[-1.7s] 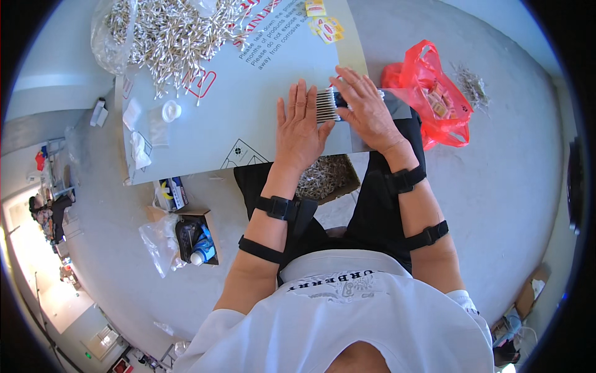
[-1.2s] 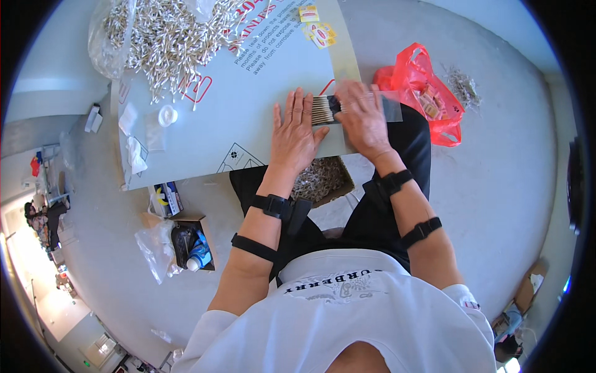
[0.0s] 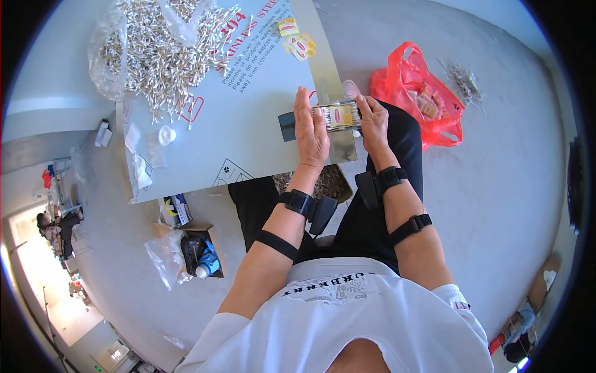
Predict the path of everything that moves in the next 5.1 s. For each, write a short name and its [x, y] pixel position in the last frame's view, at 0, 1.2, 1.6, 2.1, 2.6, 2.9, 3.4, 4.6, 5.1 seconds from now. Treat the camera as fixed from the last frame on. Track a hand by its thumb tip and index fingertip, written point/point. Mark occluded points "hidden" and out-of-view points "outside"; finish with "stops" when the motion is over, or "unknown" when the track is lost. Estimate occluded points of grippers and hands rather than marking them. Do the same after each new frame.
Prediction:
left hand: [321, 109]/[304, 87] [245, 111]/[239, 106] [196, 97]/[187, 96] [217, 103]/[216, 97] [209, 146]/[205, 139] [233, 122]/[230, 117] [245, 97]/[239, 99] [245, 115]/[241, 116] [235, 115]/[234, 111]
right hand: [357, 95]/[350, 101] [281, 131]/[275, 115] [268, 129]/[260, 113] [263, 131]/[261, 116] [272, 127]/[269, 117] [273, 127]/[273, 121] stops

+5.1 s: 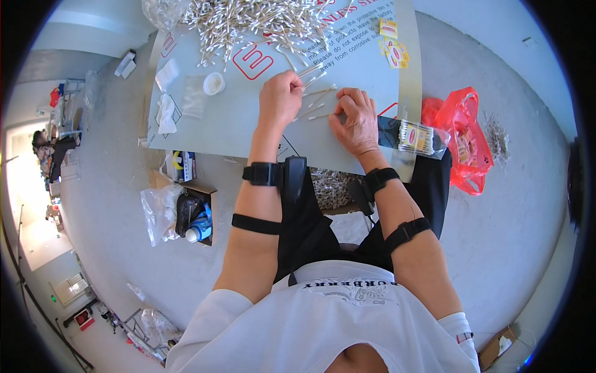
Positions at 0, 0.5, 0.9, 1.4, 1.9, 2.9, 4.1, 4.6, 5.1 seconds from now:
row of cotton swabs: [318, 104] [318, 104] [326, 104] [324, 107] [324, 107] [325, 108] [328, 116] [329, 114] [331, 109]
left hand: [299, 90]/[299, 85] [295, 118]/[295, 115] [310, 105]/[309, 96] [301, 96]/[298, 91] [300, 89]/[297, 86] [304, 89]/[302, 88] [294, 82]/[286, 72] [308, 89]/[306, 82] [293, 54]/[299, 49]
right hand: [337, 117]/[342, 112] [342, 117]/[342, 105] [341, 116]/[343, 100] [337, 116]/[337, 95] [336, 116]/[337, 97] [337, 116]/[339, 96] [339, 110]/[344, 109] [339, 110]/[343, 102] [338, 111]/[342, 95]

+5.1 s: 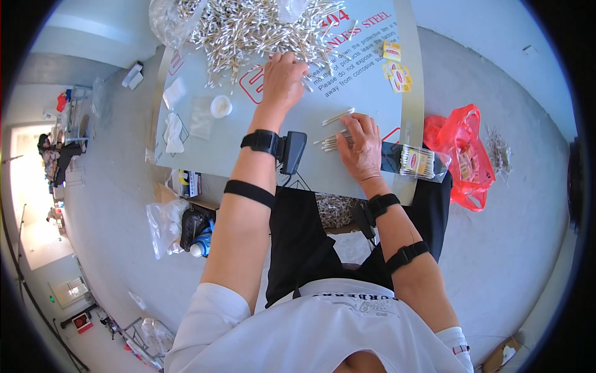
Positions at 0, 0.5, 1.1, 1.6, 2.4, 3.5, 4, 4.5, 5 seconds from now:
row of cotton swabs: [334, 141] [334, 141] [330, 140] [333, 141] [339, 135] [335, 132] [335, 133] [334, 133] [345, 123]
left hand: [298, 77]/[304, 72] [295, 66]/[298, 60] [320, 90]/[317, 89] [326, 98]/[324, 96] [336, 113]/[337, 111] [294, 85]/[300, 76] [295, 83]/[295, 78] [299, 93]/[294, 90] [339, 124]/[331, 104]
right hand: [342, 136]/[345, 120] [341, 137]/[345, 123] [340, 136]/[344, 123] [344, 134]/[346, 123] [348, 134]/[351, 118] [343, 134]/[347, 119] [343, 135]/[347, 120] [343, 135]/[347, 121] [363, 125]/[363, 113]

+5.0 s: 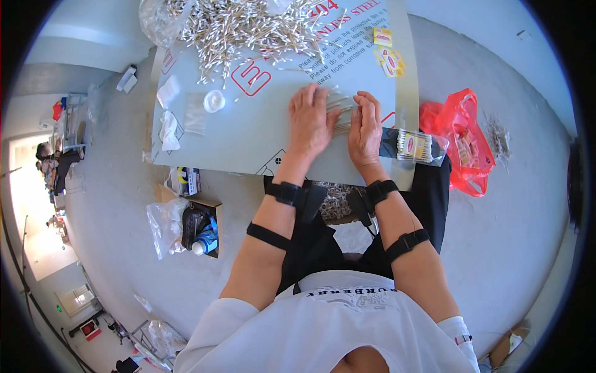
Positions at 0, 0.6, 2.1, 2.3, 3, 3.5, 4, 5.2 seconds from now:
row of cotton swabs: [340, 110] [355, 116] [357, 122] [363, 119] [355, 130] stops
left hand: [333, 111]/[325, 91] [364, 132]/[352, 96] [368, 133]/[346, 98] [374, 140]/[356, 103] [361, 136]/[340, 102] [342, 124]/[342, 103] [339, 124]/[340, 116] [341, 107]/[326, 88]
right hand: [357, 111]/[357, 99] [388, 117]/[379, 106] [393, 104]/[382, 92] [394, 106]/[382, 94] [388, 110]/[381, 97] [386, 116]/[381, 105] [380, 126]/[379, 114] [374, 105]/[370, 94]

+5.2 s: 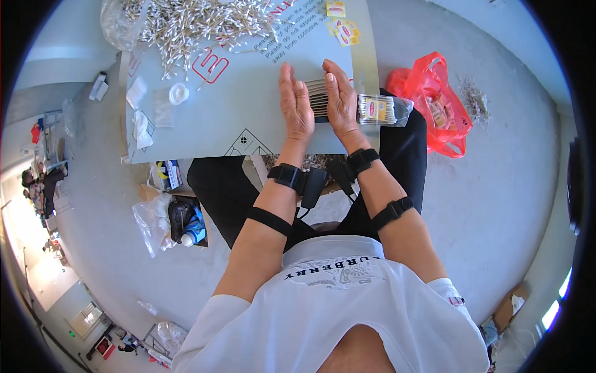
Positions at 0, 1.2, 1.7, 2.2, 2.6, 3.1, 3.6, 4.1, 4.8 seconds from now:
left hand: [300, 80]/[285, 64] [301, 87]/[300, 84] [294, 83]/[291, 82] [285, 126]/[283, 126] [262, 41]/[260, 40] [235, 55]/[234, 48] [233, 63]/[233, 62] [278, 37]/[268, 40] [290, 70]/[290, 64]
right hand: [333, 74]/[329, 65] [336, 100]/[337, 91] [344, 98]/[344, 91] [341, 98]/[340, 92] [340, 104]/[338, 96] [340, 103]/[339, 99] stops

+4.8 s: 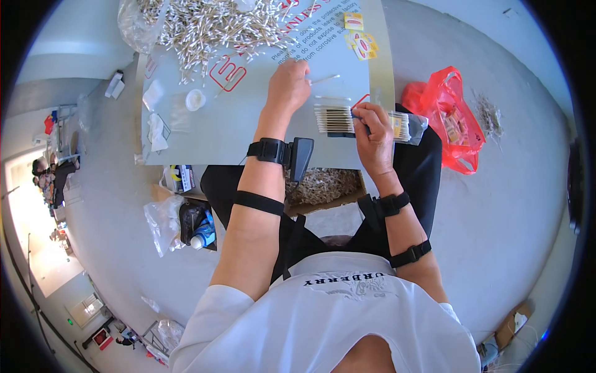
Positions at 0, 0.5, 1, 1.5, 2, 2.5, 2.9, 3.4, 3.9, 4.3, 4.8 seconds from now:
clear plastic swab packet with yellow label: [404, 128] [404, 128] [404, 128] [404, 128] [404, 128] [407, 127] [410, 128] [387, 124] [386, 123] [388, 126] [390, 126]
row of cotton swabs: [334, 117] [336, 116] [337, 118] [343, 116] [343, 116] [344, 116] [345, 117] [362, 121] [374, 123] [383, 125] hidden
left hand: [307, 82]/[307, 77] [315, 96]/[316, 85] [323, 102]/[312, 79] unknown
right hand: [358, 120]/[357, 113] [363, 105]/[361, 92] [360, 103]/[362, 84] [353, 129]/[349, 107] [359, 130]/[357, 124] [358, 123]/[353, 101] [363, 122]/[363, 99] [387, 124]/[390, 103] [412, 109]/[402, 104] [407, 109]/[390, 109] [418, 115]/[422, 108]

